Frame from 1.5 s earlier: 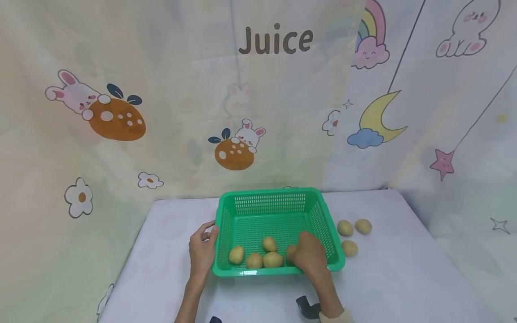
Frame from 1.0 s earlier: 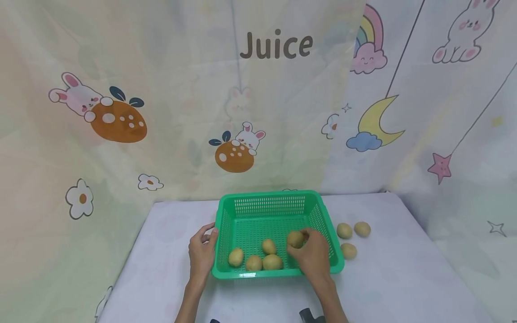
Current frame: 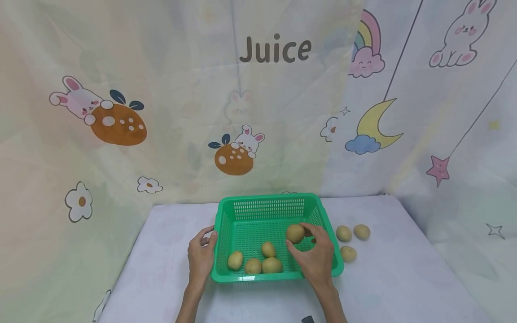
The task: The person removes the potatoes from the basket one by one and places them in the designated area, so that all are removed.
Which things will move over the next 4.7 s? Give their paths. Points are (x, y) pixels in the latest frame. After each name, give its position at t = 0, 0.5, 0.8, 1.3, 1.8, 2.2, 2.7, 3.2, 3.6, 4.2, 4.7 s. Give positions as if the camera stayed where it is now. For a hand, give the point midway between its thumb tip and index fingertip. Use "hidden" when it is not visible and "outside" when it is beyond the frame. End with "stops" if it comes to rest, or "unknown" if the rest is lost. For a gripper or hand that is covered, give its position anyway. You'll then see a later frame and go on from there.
brown potato: (296, 233) (294, 233) (294, 234) (294, 234) (295, 233) (295, 233) (305, 231) (320, 230) (334, 231) (356, 233) (370, 241)
right hand: (295, 234) (295, 233) (295, 234) (294, 234) (296, 234) (296, 234) (307, 232) (322, 230) (335, 231) (360, 233) (373, 238)

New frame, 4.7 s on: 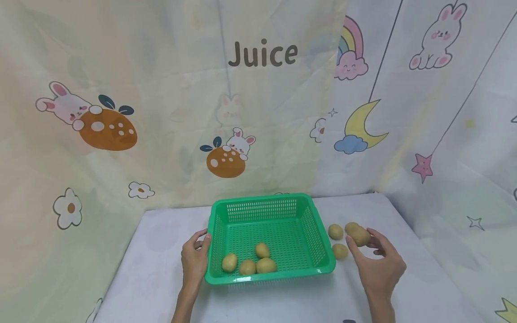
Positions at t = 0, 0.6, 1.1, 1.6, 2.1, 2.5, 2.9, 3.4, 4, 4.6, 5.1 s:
brown potato: (359, 237) (365, 244) (364, 248) stops
right hand: (363, 234) (369, 243) (369, 249) (368, 251) (368, 252) (367, 250) (367, 251) (366, 252) (368, 254) (380, 247) (366, 234)

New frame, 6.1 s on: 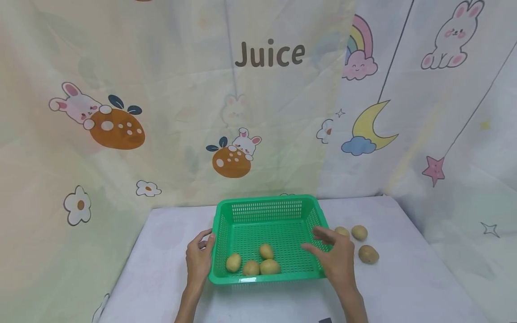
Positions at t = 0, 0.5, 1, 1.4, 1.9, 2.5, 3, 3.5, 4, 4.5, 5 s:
large yellow potato: (270, 267) (270, 267) (270, 267) (270, 267) (270, 267) (270, 267) (270, 268) (272, 267) (276, 256) (282, 245) (289, 242)
right hand: (310, 238) (294, 246) (282, 257) (277, 263) (276, 266) (273, 270) (274, 270) (277, 266) (280, 257) (285, 247) (292, 243)

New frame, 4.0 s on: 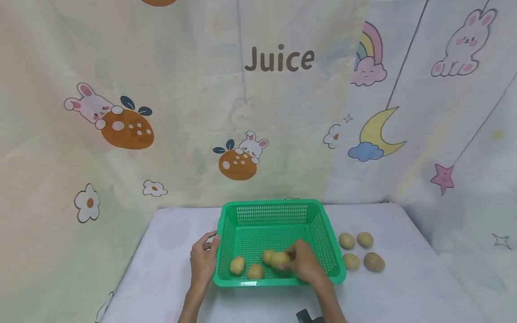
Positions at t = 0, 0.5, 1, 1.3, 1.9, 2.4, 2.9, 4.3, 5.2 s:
large yellow potato: (280, 260) (287, 249) (293, 246) (298, 246) (311, 246) (318, 247) (325, 249) (355, 252) (362, 263)
right hand: (284, 261) (290, 251) (297, 247) (302, 247) (315, 248) (322, 249) (329, 250) (361, 253) (368, 264)

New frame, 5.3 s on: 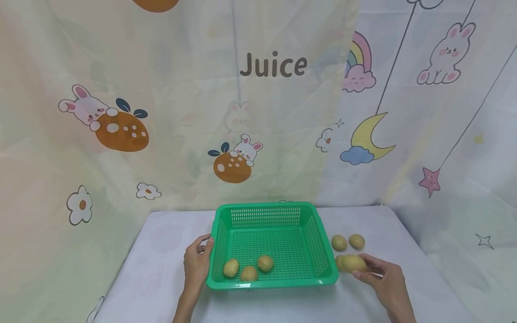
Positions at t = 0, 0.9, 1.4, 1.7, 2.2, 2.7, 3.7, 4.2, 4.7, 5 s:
large yellow potato: (354, 264) (353, 273) (352, 278) (351, 281) stops
right hand: (359, 265) (358, 276) (357, 281) (355, 284) stops

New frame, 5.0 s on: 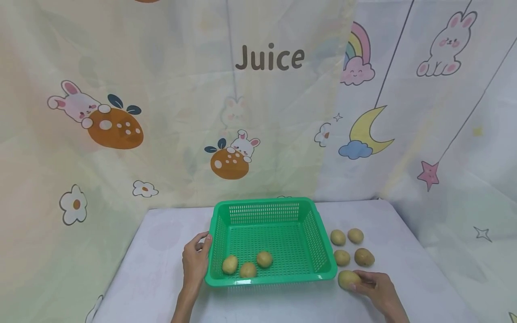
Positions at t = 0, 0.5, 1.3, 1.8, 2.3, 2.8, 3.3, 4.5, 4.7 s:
right hand: (353, 283) (353, 283) (353, 280) (354, 280) (356, 279) (357, 280) (356, 280) (368, 260) (357, 254)

